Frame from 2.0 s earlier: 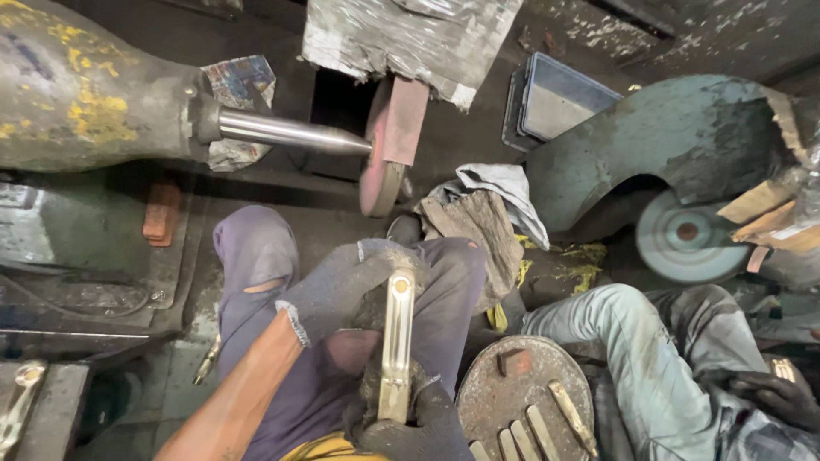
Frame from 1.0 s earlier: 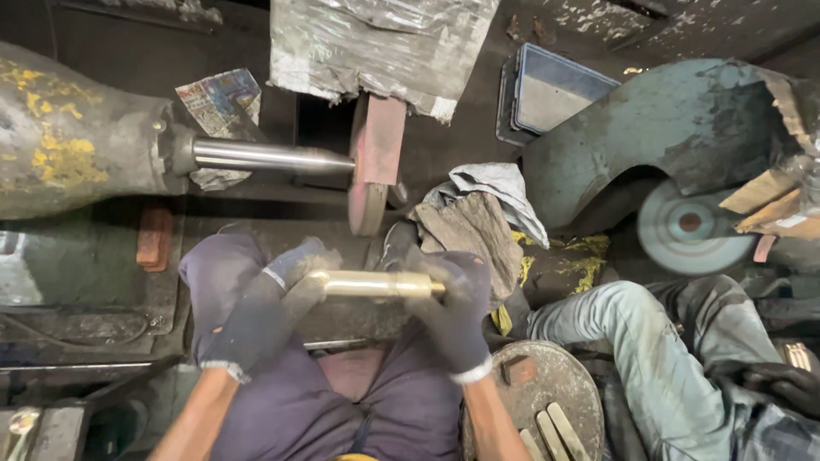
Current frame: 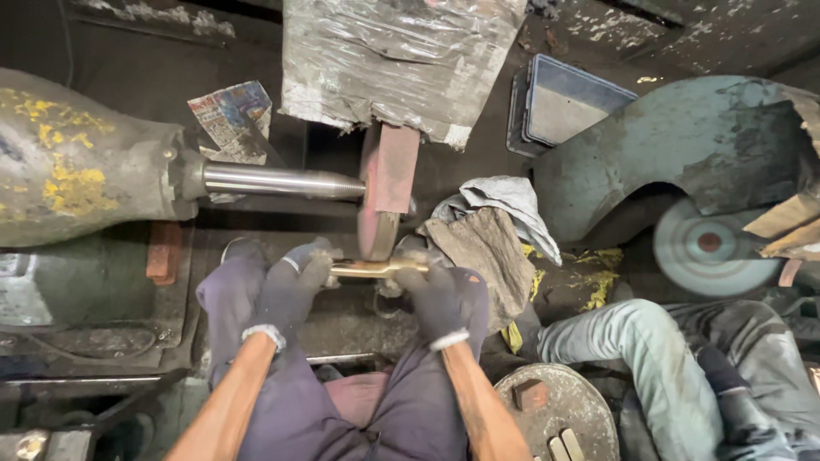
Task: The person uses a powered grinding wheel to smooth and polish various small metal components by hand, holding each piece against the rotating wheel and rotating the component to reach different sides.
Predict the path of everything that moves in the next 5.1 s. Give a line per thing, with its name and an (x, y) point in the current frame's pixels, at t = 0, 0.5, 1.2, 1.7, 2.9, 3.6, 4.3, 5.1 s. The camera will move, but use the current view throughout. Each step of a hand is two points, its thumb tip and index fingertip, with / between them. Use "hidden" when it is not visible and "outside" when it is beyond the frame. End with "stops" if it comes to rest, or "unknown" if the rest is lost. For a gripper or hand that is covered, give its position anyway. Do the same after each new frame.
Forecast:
brass lever handle: (372, 269) (362, 264) (381, 377) (399, 423) (386, 299) (391, 266) (371, 392) (372, 331)
small dirty rag: (395, 282) (392, 279) (369, 447) outside (393, 365) (406, 313) (351, 429) (342, 399)
left hand: (323, 259)/(326, 244) (330, 250)/(339, 253) (370, 307)/(390, 297) (397, 346)/(424, 332) (367, 264)/(378, 264) (367, 248)/(374, 248) (355, 332)/(379, 319) (366, 284)/(382, 280)
right hand: (399, 266)/(395, 263) (397, 258)/(396, 255) (387, 444)/(372, 412) outside (375, 334)/(373, 329) (401, 294)/(390, 294) outside/(346, 427) (371, 374)/(347, 347)

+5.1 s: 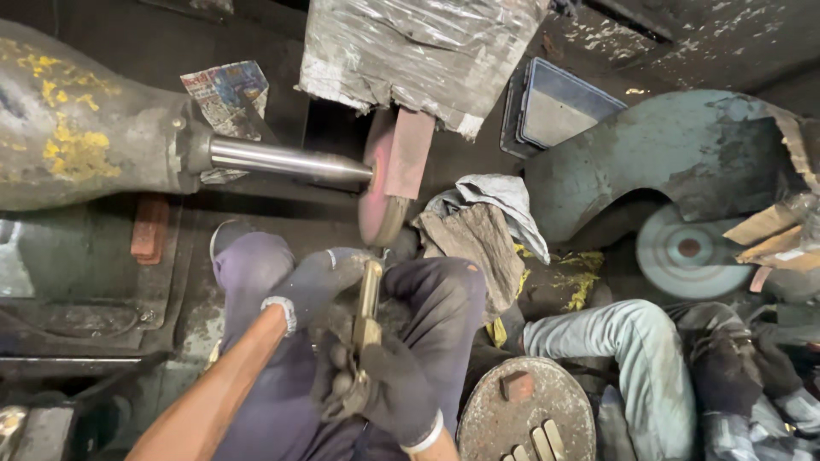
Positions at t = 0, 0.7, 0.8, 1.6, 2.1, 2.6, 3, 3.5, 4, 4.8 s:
brass lever handle: (368, 314) (375, 238) (377, 240) (351, 418) outside outside outside outside hidden hidden
small dirty rag: (338, 378) (366, 292) (370, 295) (336, 415) (351, 451) (345, 451) (362, 402) (376, 359) hidden hidden
left hand: (361, 268)/(377, 265) (367, 246)/(372, 239) (368, 246)/(372, 241) (358, 315)/(379, 302) (371, 334)/(399, 326) (347, 332)/(358, 318) (296, 412)/(295, 396) (6, 450)/outside (358, 343)/(357, 326) (384, 379)/(387, 368)
right hand: (368, 354)/(344, 327) (385, 273)/(368, 262) (387, 270)/(371, 260) outside/(351, 445) outside outside/(348, 457) (289, 441)/(287, 363) (341, 383)/(349, 315) (498, 375)/(521, 361) outside/(483, 454)

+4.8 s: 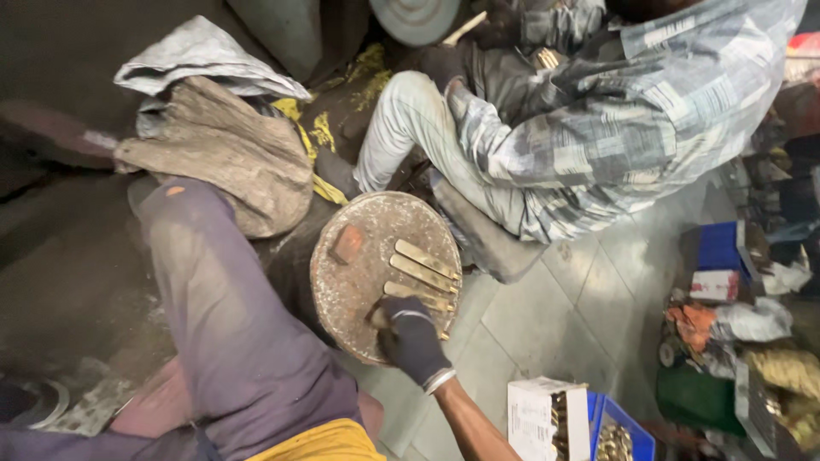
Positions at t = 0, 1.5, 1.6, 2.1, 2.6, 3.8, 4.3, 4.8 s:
brass lever handle: (413, 325) (44, 257) (42, 253) (47, 245) (52, 276) hidden outside outside
left hand: (265, 334)/(265, 321) (77, 302)/(106, 287) (76, 302)/(106, 288) (74, 300)/(98, 291) (65, 307)/(87, 279) outside outside/(8, 340) outside
right hand: (386, 327)/(383, 311) (93, 221)/(75, 179) (81, 214)/(65, 178) (73, 206)/(75, 190) (97, 248)/(73, 196) outside (194, 390)/(187, 342) (210, 384)/(176, 327)

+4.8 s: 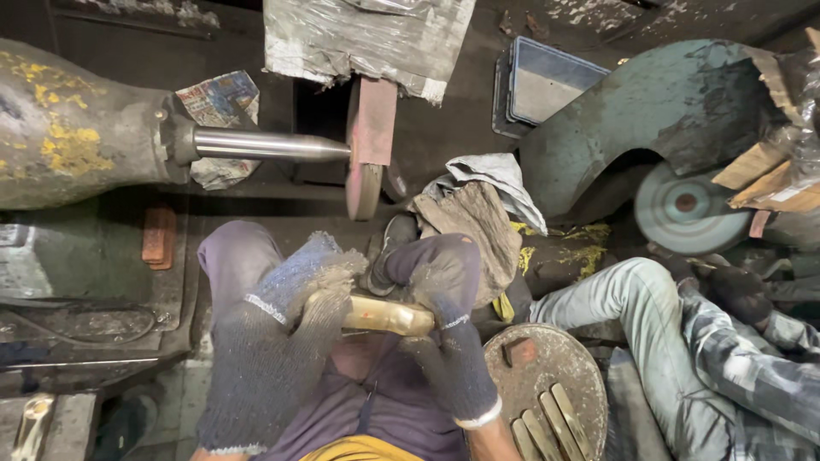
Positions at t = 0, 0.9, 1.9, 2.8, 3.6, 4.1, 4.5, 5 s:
brass lever handle: (378, 315) (342, 220) (351, 214) (350, 215) (353, 207) (349, 210) (382, 280) (367, 266)
left hand: (333, 294)/(331, 261) (318, 207)/(319, 179) (335, 180)/(335, 177) (336, 179)/(334, 188) (338, 174)/(340, 166) (331, 173)/(334, 179) (358, 284)/(373, 235) (345, 263)/(351, 226)
right hand: (406, 343)/(421, 289) (368, 250)/(368, 231) (371, 236)/(366, 242) (371, 240)/(367, 247) (372, 237)/(368, 232) (371, 235)/(362, 245) (403, 324)/(408, 272) (403, 298)/(396, 268)

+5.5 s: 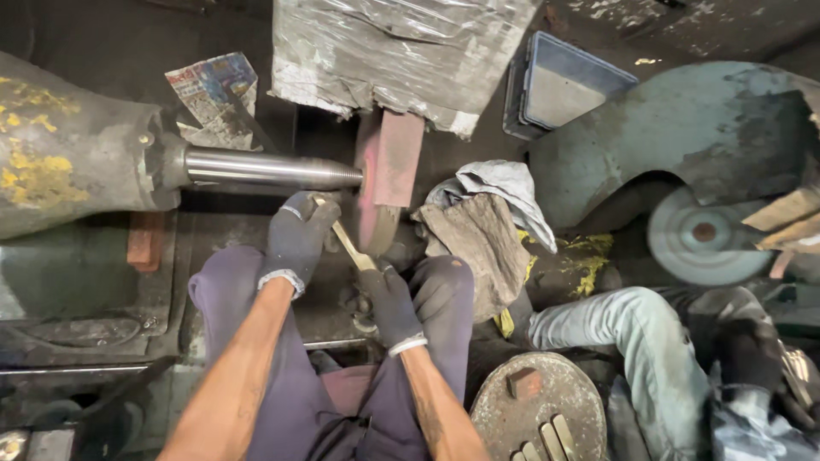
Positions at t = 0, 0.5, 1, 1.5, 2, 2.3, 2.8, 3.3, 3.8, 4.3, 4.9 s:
brass lever handle: (348, 243) (354, 244) (379, 359) (397, 375) (304, 272) (318, 280) (327, 276) (333, 260) (347, 268) (347, 262) (357, 298)
reddish polishing compound block: (524, 383) (524, 383) (524, 383) (524, 383) (522, 397) (520, 405) (518, 421) (499, 388) (364, 296) (356, 285) (508, 378)
left hand: (334, 207)/(337, 204) (339, 210)/(340, 196) (346, 390)/(350, 320) (350, 392)/(346, 339) (277, 270)/(276, 276) (289, 280)/(280, 270) (287, 289)/(281, 274) (310, 279)/(313, 258) (319, 271)/(318, 246) (323, 265)/(323, 238) (316, 303)/(318, 269)
right hand: (367, 273)/(360, 271) (370, 272)/(365, 269) (416, 369)/(428, 323) (424, 383)/(462, 337) (520, 398)/(523, 370) (521, 403)/(522, 379) (518, 437)/(522, 409) (490, 412)/(494, 372) (367, 294)/(357, 304) (364, 282)/(348, 286) (490, 381)/(513, 380)

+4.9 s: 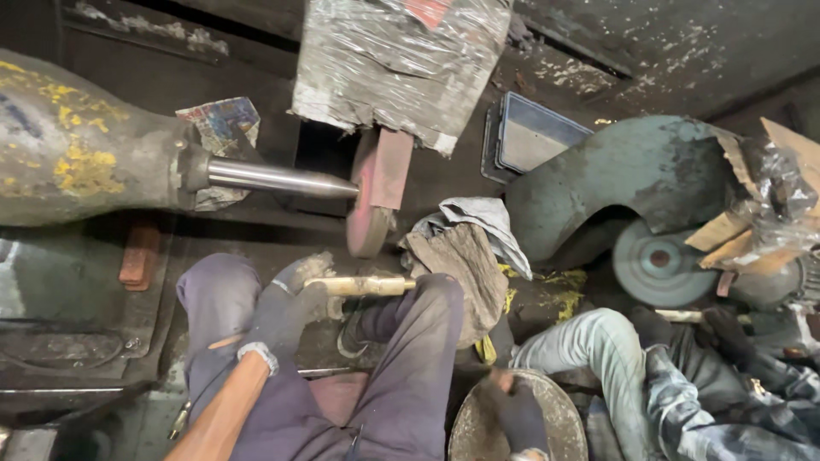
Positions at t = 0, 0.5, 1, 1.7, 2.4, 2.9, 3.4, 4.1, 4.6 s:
brass lever handle: (359, 286) (374, 307) (350, 273) (368, 266) (367, 263) (363, 265) (364, 266) (362, 263) (398, 326)
reddish polishing compound block: (501, 380) (496, 411) stops
left hand: (322, 287)/(323, 260) (329, 313)/(335, 283) (325, 289)/(330, 263) (350, 269)/(352, 253) (351, 265)/(352, 254) (348, 267)/(344, 256) (346, 266)/(341, 253) (350, 267)/(341, 248) (344, 319)/(351, 295)
right hand: (484, 381)/(506, 384) (446, 322)/(434, 313) (393, 261)/(386, 257) (403, 262)/(401, 251) (398, 259)/(398, 252) (401, 253)/(392, 252) (401, 253)/(390, 250) (400, 250)/(386, 254) (444, 345)/(449, 319)

